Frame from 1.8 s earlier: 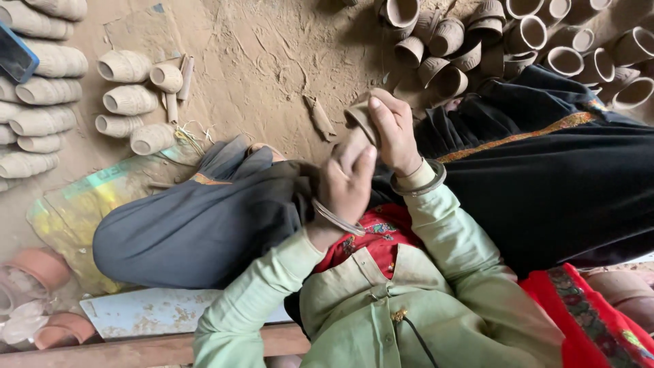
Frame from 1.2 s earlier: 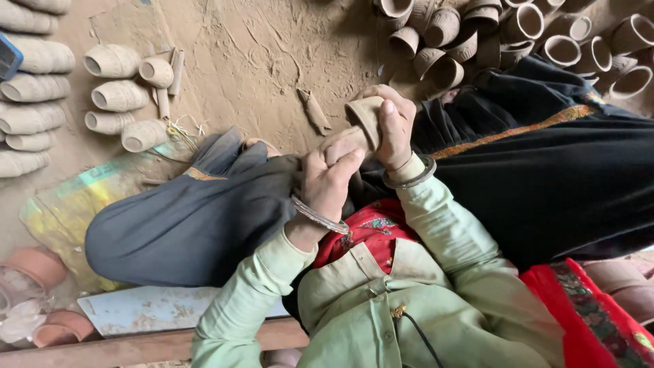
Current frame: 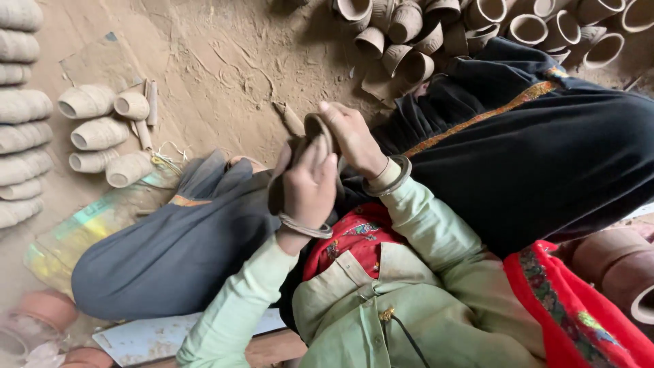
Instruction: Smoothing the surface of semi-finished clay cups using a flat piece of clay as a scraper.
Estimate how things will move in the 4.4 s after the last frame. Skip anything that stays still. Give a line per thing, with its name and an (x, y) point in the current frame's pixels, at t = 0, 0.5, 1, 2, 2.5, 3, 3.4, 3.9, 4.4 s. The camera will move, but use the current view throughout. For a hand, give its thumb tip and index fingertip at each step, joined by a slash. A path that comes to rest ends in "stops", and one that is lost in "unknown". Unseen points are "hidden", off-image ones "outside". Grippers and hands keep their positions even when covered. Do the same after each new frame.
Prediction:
small patterned clay cup: (321, 135) (329, 140) (359, 118) (293, 123) (292, 112) (292, 104) (294, 101) (293, 121) (289, 132)
flat clay-colored scraper sheet: (291, 164) (253, 134) (227, 131) (254, 133) (239, 117) (254, 118) (243, 104) (255, 87) (240, 104)
left hand: (332, 155)/(324, 135) (304, 164)/(322, 144) (218, 136)/(217, 94) (244, 136)/(242, 124) (229, 119)/(229, 110) (252, 134)/(241, 108) (240, 121)/(245, 108) (265, 98)/(254, 53) (213, 96)/(228, 49)
right hand: (329, 99)/(317, 123) (321, 104)/(305, 136) (364, 81)/(330, 118) (315, 99)/(288, 106) (322, 98)/(292, 99) (305, 125)/(296, 112) (303, 129)/(298, 110) (300, 153)/(297, 140) (305, 159)/(298, 150)

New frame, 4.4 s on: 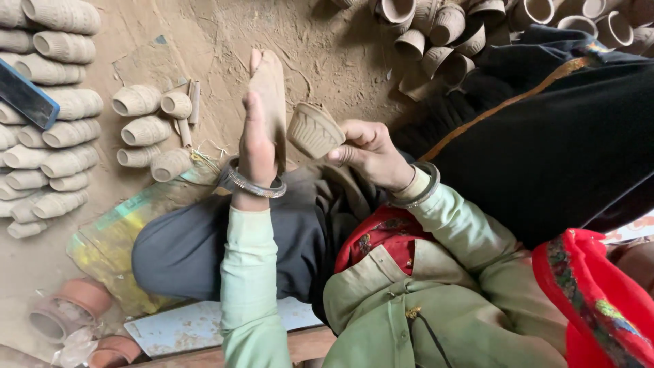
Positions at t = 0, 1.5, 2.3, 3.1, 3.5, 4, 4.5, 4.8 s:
small patterned clay cup: (315, 132) (320, 137) (322, 132) (335, 107) (328, 114) (337, 108) stops
flat clay-colored scraper sheet: (270, 104) (297, 112) (296, 103) (289, 141) (279, 145) (298, 147) (270, 114) (282, 116)
left hand: (246, 96)/(260, 53) (272, 104)/(296, 71) (293, 115)/(303, 72) (334, 125)/(303, 83) (314, 119)/(291, 81) (338, 127)/(301, 90) (240, 97)/(252, 59) (252, 98)/(265, 62)
right hand: (330, 157)/(323, 149) (324, 161)/(314, 139) (330, 156)/(319, 138) (329, 141)/(332, 133) (325, 155)/(316, 136) (330, 139)/(328, 121) (345, 137)/(337, 121) (354, 126)/(336, 100)

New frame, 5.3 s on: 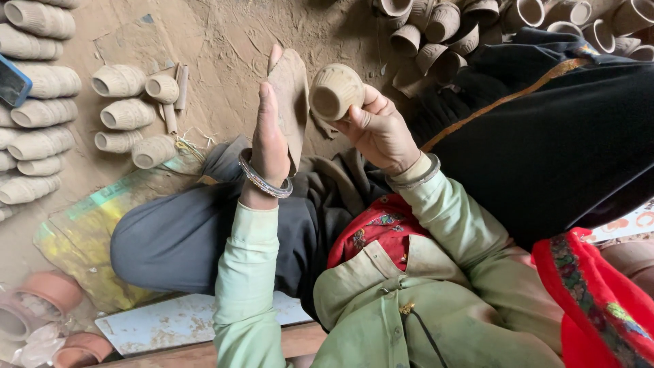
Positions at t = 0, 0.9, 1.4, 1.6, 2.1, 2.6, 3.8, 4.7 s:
small patterned clay cup: (336, 92) (334, 109) (335, 108) (339, 115) (322, 115) (336, 109) (325, 103) (329, 122)
flat clay-colored scraper sheet: (290, 102) (280, 106) (280, 116) (285, 115) (295, 94) (279, 123) (291, 127) (75, 142)
left hand: (263, 84)/(276, 48) (314, 78)/(297, 38) (328, 104)/(315, 58) (330, 102)/(322, 53) (267, 89)/(288, 51) (317, 111)/(299, 59) (262, 110)/(287, 68) (24, 156)/(50, 83)
right hand: (357, 107)/(338, 84) (332, 140)/(327, 117) (337, 142)/(325, 124) (329, 144)/(325, 133) (332, 142)/(322, 120) (334, 141)/(327, 119) (353, 96)/(332, 72) (343, 100)/(303, 128)

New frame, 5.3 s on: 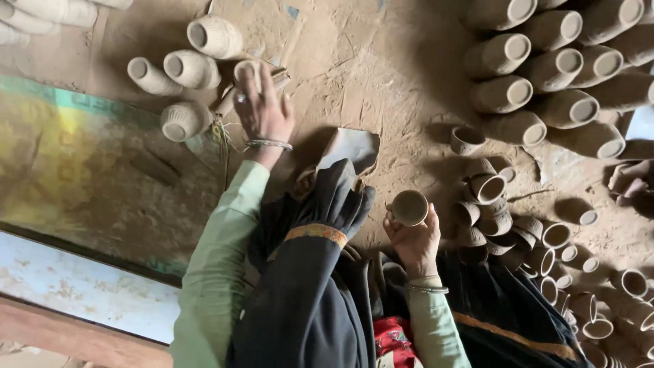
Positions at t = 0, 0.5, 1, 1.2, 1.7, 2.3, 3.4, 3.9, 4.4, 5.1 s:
small patterned clay cup: (410, 209) (404, 186) (411, 177) (410, 173) (404, 170) (399, 149) (412, 128) stops
flat clay-colored scraper sheet: (349, 151) (349, 151) (349, 151) (349, 151) (349, 151) (349, 151) (349, 151) (391, 137) (394, 135) (519, 164)
short stack of upturned clay cups: (249, 76) (310, 109) (262, 75) (267, 81) stops
small patterned clay cup: (466, 139) (466, 139) (466, 139) (466, 139) (466, 139) (466, 139) (466, 139) (466, 139) (508, 137) (562, 245)
left hand: (288, 94)/(262, 63) (319, 116)/(298, 92) (276, 85)/(241, 71) (273, 93)/(241, 73) (276, 100)/(250, 76) (396, 179)/(400, 148) (277, 93)/(247, 69) (385, 171)/(384, 140) (377, 162)/(382, 133) (353, 94)/(374, 66)
right hand: (434, 205)/(402, 199) (440, 194)/(407, 188) (440, 192)/(410, 186) (437, 193)/(415, 183) (420, 196)/(418, 181) (400, 204)/(435, 172) (394, 199)/(416, 175) (398, 199)/(409, 182) (475, 150)/(478, 149) (487, 229)/(458, 195)

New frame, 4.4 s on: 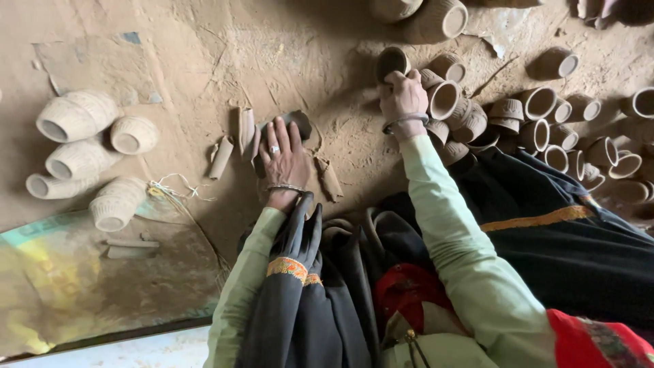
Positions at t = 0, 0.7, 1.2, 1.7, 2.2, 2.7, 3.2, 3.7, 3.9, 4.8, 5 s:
flat clay-colored scraper sheet: (284, 131) (203, 144) (248, 281) (394, 213) (386, 217) (384, 211) (391, 218) (411, 230) (431, 238) (449, 207) (438, 209)
small patterned clay cup: (392, 64) (362, 202) (364, 231) (409, 282) (416, 258) (426, 272) (404, 265) (448, 259) (478, 270) (482, 319) (492, 286)
left hand: (303, 151)/(288, 122) (160, 162)/(172, 111) (141, 322)/(138, 200) (298, 217)/(314, 181) (309, 222)/(318, 202) (308, 221)/(312, 203) (320, 227)/(322, 209) (345, 234)/(343, 226) (360, 237)/(366, 228) (440, 193)/(477, 190) (427, 214)/(446, 173)
right hand: (383, 84)/(387, 80) (387, 207)/(344, 185) (368, 199)/(344, 228) (433, 233)/(355, 236) (440, 230)/(361, 205) (413, 200)/(373, 275) (395, 198)/(344, 258) (451, 203)/(393, 214) (487, 218)/(423, 209) (507, 300)/(502, 243) (538, 276)/(508, 251)

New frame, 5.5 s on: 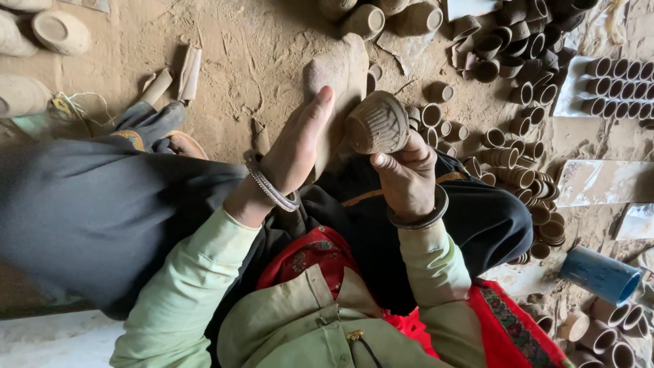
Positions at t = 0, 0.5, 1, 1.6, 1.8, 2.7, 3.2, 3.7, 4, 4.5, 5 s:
flat clay-colored scraper sheet: (336, 90) (335, 91) (315, 106) (326, 115) (334, 107) (318, 113) (318, 115) (319, 77) (326, 100) (317, 122) hidden
small patterned clay cup: (377, 124) (371, 126) (374, 123) (379, 112) (380, 116) hidden hidden (347, 147) (356, 133) (349, 122) hidden
left hand: (323, 100)/(347, 85) (321, 119)/(341, 105) (369, 120)/(373, 73) (372, 137)/(378, 94) (365, 122)/(373, 83) (353, 129)/(357, 86) (346, 141)/(354, 99) (292, 115)/(312, 72) (301, 139)/(312, 123) (327, 113)/(344, 123) (387, 147)/(381, 97)
right hand: (377, 157)/(378, 135) (364, 155)/(368, 131) (359, 142)/(357, 126) (366, 141)/(364, 128) (366, 141)/(367, 118) (359, 148)/(356, 136) (358, 147)/(355, 133) (362, 168)/(356, 153) (379, 154)/(366, 125) (377, 138)/(373, 97) (387, 161)/(368, 146)

